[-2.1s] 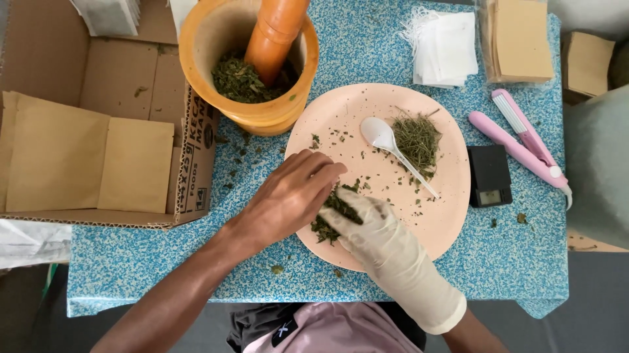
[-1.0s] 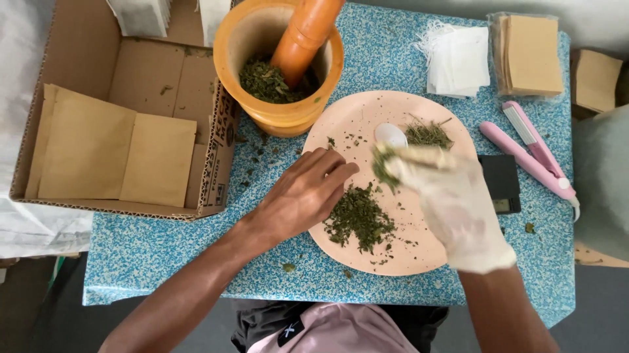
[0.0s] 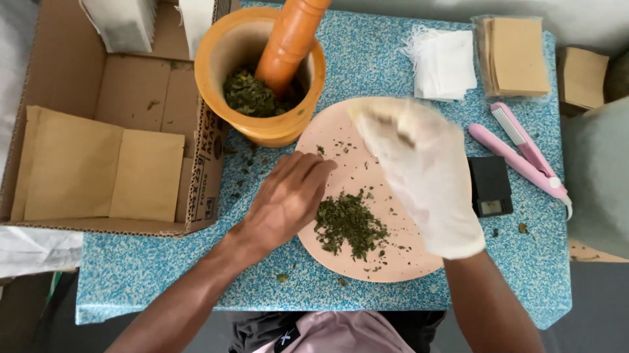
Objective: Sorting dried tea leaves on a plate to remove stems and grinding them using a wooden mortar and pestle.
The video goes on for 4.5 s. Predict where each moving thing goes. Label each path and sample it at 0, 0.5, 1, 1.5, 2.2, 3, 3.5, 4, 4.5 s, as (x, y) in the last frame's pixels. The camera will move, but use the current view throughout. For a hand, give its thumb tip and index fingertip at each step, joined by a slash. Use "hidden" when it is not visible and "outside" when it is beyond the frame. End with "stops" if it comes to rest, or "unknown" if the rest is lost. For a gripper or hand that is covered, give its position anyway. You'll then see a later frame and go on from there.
bunch of dried tea leaves: (349, 225) (330, 217) (331, 224) (344, 234) (357, 229) stops
left hand: (318, 178)/(332, 170) (311, 168)/(325, 156) (311, 170)/(324, 166) (312, 173)/(326, 169) (317, 179)/(333, 171) (318, 185)/(335, 174) (306, 173)/(324, 159) (305, 161)/(323, 138) (309, 161)/(329, 139)
right hand: (361, 121)/(355, 99) (317, 231)/(316, 207) (325, 248)/(313, 214) (354, 241)/(334, 211) (370, 222)/(363, 207) (331, 94)/(326, 78) (307, 79)/(298, 57) (344, 173)/(323, 151) (383, 218)/(337, 212)

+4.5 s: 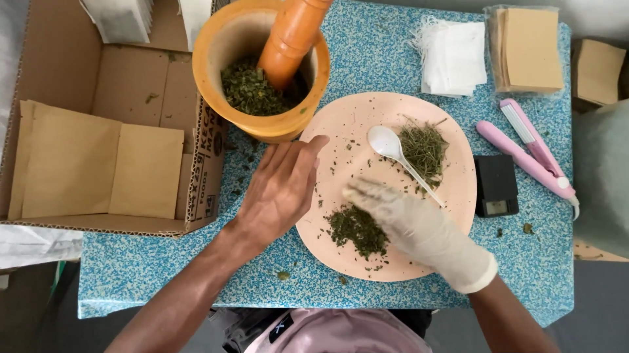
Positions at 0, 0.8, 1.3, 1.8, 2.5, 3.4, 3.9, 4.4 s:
left hand: (310, 160)/(331, 138) (312, 165)/(328, 145) (311, 165)/(328, 145) (312, 166)/(328, 146) (307, 169)/(329, 151) stops
right hand: (385, 216)/(338, 209) (375, 253)/(358, 226) (368, 249)/(350, 236) (386, 253)/(354, 236) (384, 182)/(383, 165) (356, 126)/(351, 109) (372, 243)/(332, 226) (367, 216)/(361, 225)

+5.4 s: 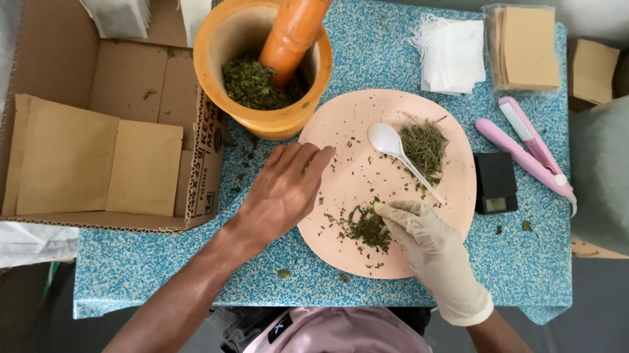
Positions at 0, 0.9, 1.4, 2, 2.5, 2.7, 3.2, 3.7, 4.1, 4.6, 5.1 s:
bunch of dried tea leaves: (369, 227) (362, 223) (369, 222) (369, 222) (364, 227) (358, 223) (367, 223) (367, 223) (367, 223) (362, 217) (384, 205)
right hand: (390, 228)/(381, 207) (398, 244)/(375, 220) (383, 150)/(381, 129) (298, 88)/(286, 65) (369, 209)/(358, 202) (367, 230)/(361, 224) (358, 174)/(396, 202) (312, 94)/(304, 70) (383, 200)/(373, 191) (375, 229)/(364, 217) (422, 188)/(432, 176)

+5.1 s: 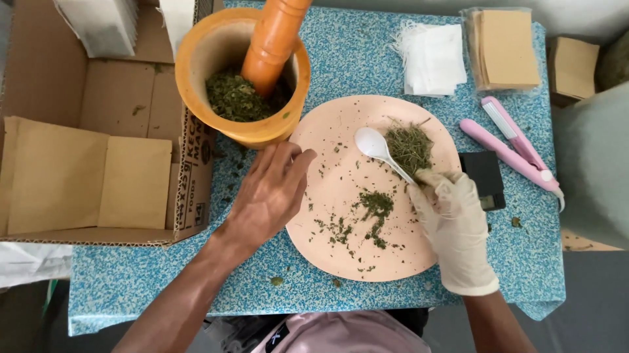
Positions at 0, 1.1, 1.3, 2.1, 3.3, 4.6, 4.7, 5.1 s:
white plastic spoon: (388, 160) (392, 230) (413, 204) (406, 232) (344, 234) (374, 158) (342, 190) (362, 203)
bunch of dried tea leaves: (374, 208) (383, 199) (391, 189) (412, 183) stops
left hand: (299, 170)/(316, 160) (297, 169)/(309, 157) (297, 170)/(309, 157) (299, 169)/(310, 159) (281, 172)/(309, 149) (283, 169)/(315, 150) (282, 169)/(313, 149) (282, 172)/(310, 150)
right hand: (410, 189)/(418, 177) (445, 243)/(441, 232) (451, 238)/(447, 226) (453, 254)/(446, 244) (391, 244)/(385, 233) (389, 196)/(392, 190) (386, 211)/(383, 200) (398, 237)/(397, 223)

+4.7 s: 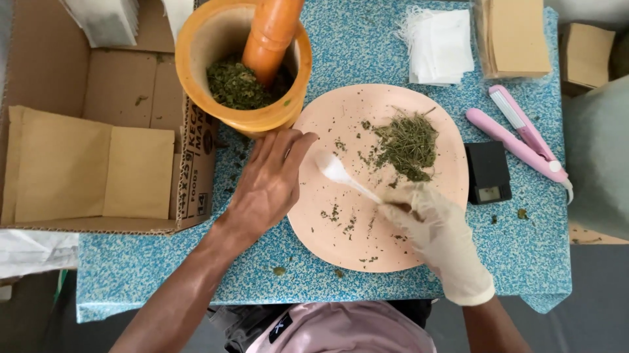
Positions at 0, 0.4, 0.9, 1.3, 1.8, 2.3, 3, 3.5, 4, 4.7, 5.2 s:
white plastic spoon: (347, 178) (367, 192) (374, 228) (430, 181) (347, 206) (400, 179) (400, 179) (403, 189) (396, 158) stops
left hand: (287, 158)/(318, 138) (287, 161)/(315, 139) (289, 160)/(315, 140) (290, 160)/(315, 140) (293, 158)/(320, 141) (292, 158)/(314, 140) (297, 157)/(315, 140) (296, 157)/(314, 140) (313, 156)/(313, 150) (303, 147)/(298, 137) (291, 147)/(288, 146)
right hand: (391, 202)/(389, 191) (402, 229)/(402, 214) (428, 247)/(420, 235) (462, 226)/(461, 209) (397, 223)/(397, 210) (439, 215)/(436, 197) (439, 209)/(437, 194) (447, 215)/(442, 198) (431, 189)/(444, 161) (445, 165)/(455, 142) (460, 152)/(463, 129)

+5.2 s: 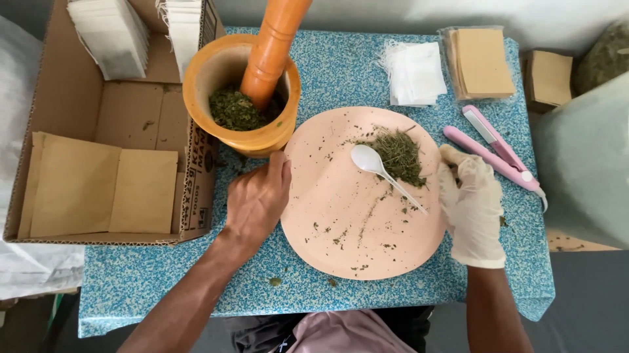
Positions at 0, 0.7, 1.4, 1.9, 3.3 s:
right hand: (439, 165)/(440, 145) (452, 189)/(491, 156) (455, 193)/(486, 162) (433, 145)/(440, 119) (429, 140)/(420, 121)

